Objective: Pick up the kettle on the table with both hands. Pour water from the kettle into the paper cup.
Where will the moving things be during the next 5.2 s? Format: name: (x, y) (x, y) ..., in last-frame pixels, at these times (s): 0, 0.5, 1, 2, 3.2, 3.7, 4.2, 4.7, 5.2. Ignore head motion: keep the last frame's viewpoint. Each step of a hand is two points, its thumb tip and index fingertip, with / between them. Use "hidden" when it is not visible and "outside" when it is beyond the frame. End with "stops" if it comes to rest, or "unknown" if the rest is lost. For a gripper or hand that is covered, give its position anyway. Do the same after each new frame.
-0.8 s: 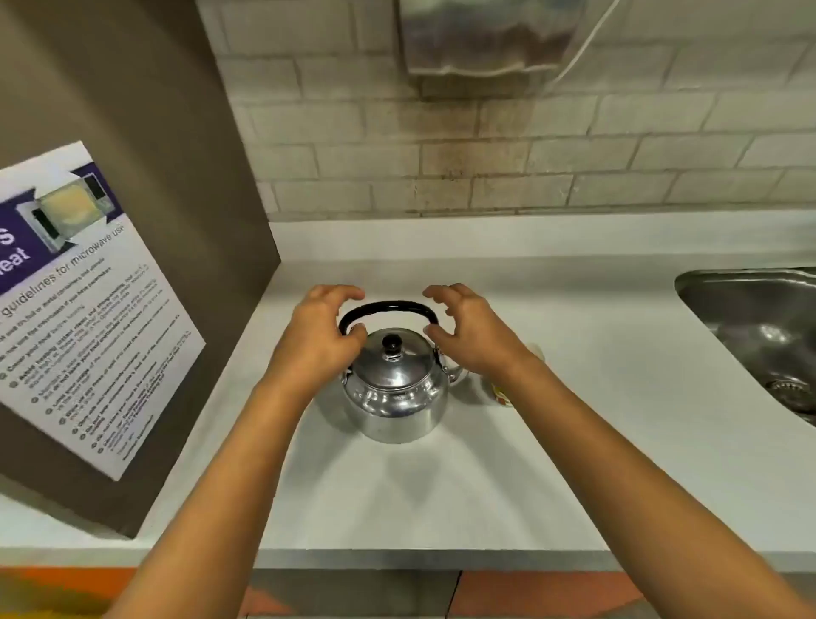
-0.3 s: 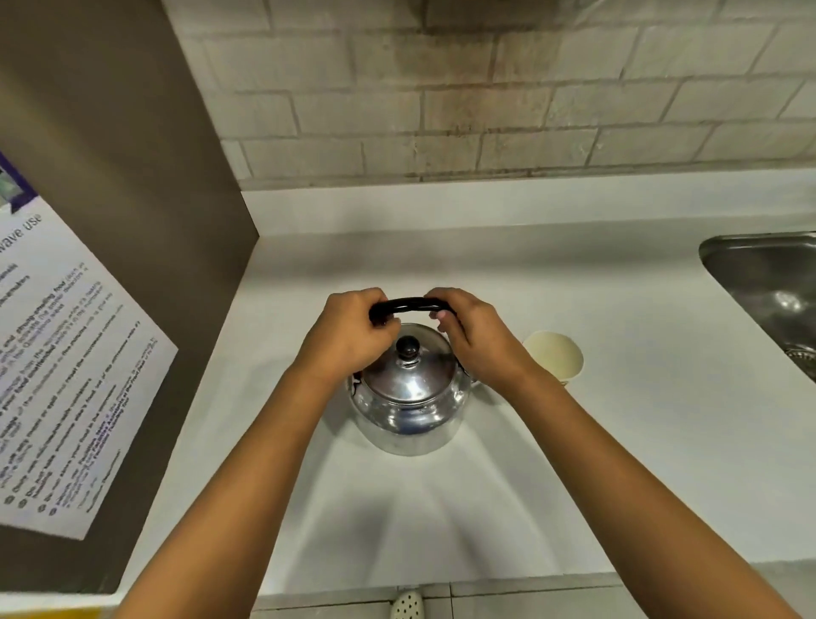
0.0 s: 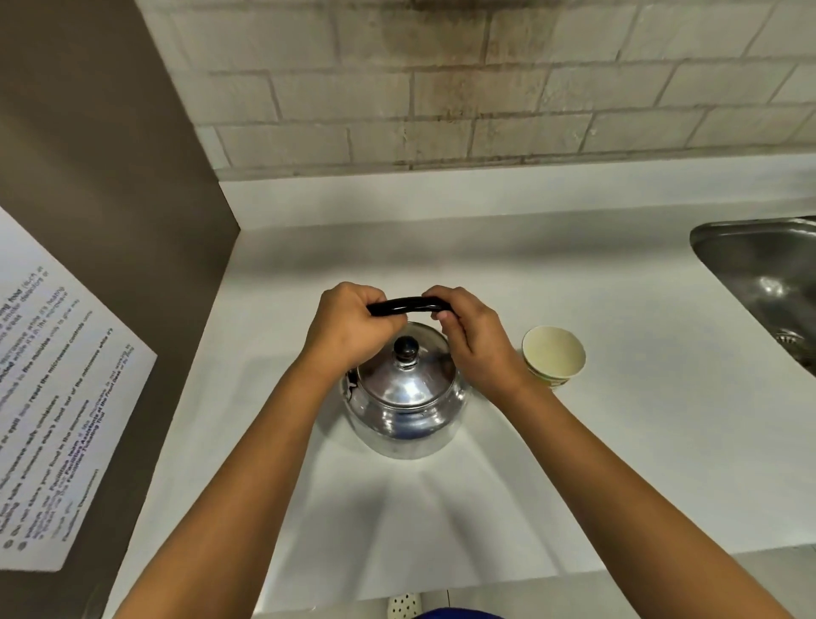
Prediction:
silver kettle with black handle: (405, 389) (404, 370) (419, 360) (447, 354) (450, 338) stops
left hand: (398, 318)/(390, 332) (401, 286)/(400, 289) (415, 272)/(406, 283) (485, 271)/(483, 283) (515, 250)/(497, 256) (517, 249)/(500, 255) (519, 246)/(501, 251) stops
right hand: (439, 310)/(423, 296) (449, 279)/(445, 247) (455, 379)/(481, 327) (453, 402)/(492, 337) (452, 385)/(485, 328) (454, 386)/(493, 332) (457, 382)/(492, 330) (455, 384)/(488, 333) (453, 383)/(488, 327)

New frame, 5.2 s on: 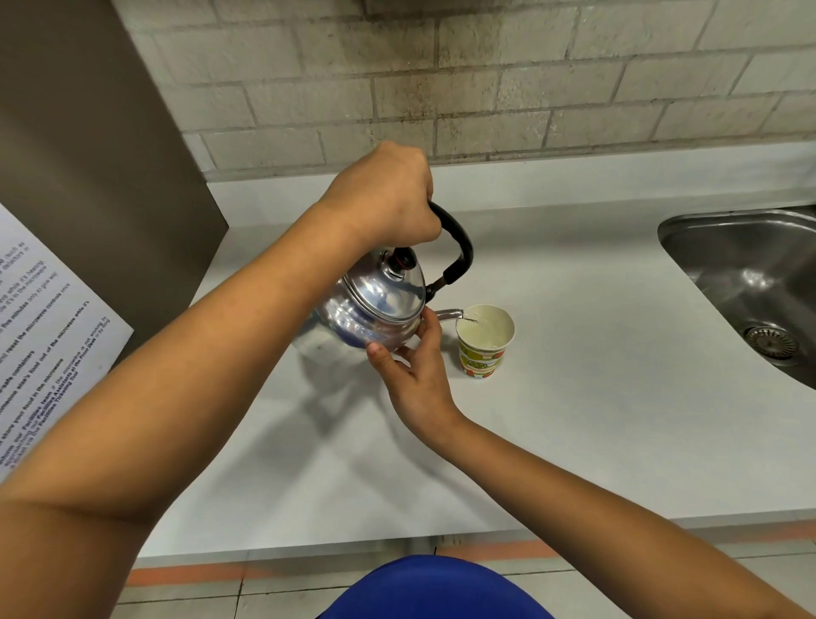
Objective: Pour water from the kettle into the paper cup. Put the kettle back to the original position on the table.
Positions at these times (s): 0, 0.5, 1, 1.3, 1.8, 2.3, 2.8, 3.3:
silver kettle with black handle: (366, 300) (366, 300) (365, 300) (359, 310) (344, 331) (336, 357) stops
left hand: (422, 218)/(412, 224) (424, 217)/(414, 223) (422, 218)/(411, 224) (403, 227)/(391, 235) (352, 246)/(339, 253) (323, 283)/(313, 287) (323, 295)/(313, 299) (320, 299)/(311, 301)
right hand: (367, 345)/(408, 298) (367, 344)/(408, 297) (367, 346)/(408, 299) (363, 354)/(408, 306) (375, 338)/(420, 291) (376, 279)/(366, 259) (369, 288)/(359, 268) (366, 291)/(356, 273)

